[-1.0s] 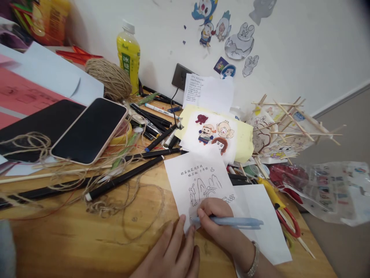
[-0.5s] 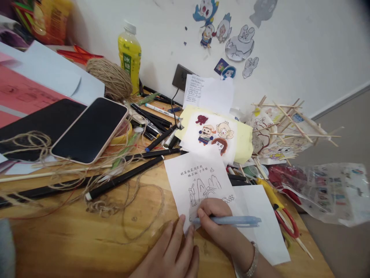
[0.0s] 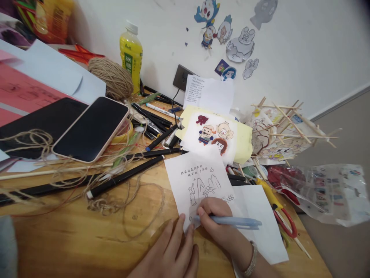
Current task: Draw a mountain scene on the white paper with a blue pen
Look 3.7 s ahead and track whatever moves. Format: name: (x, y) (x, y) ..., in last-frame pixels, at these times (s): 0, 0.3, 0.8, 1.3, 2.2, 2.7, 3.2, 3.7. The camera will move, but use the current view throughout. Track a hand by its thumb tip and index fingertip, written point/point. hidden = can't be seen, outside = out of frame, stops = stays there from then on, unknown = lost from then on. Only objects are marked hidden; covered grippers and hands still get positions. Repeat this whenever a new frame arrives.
left hand: (194, 263)/(195, 246) (198, 260)/(197, 244) (195, 266)/(205, 238) (196, 271)/(196, 247) (196, 269)/(195, 246) (197, 268)/(196, 245) (197, 264)/(195, 243) (196, 265)/(195, 247)

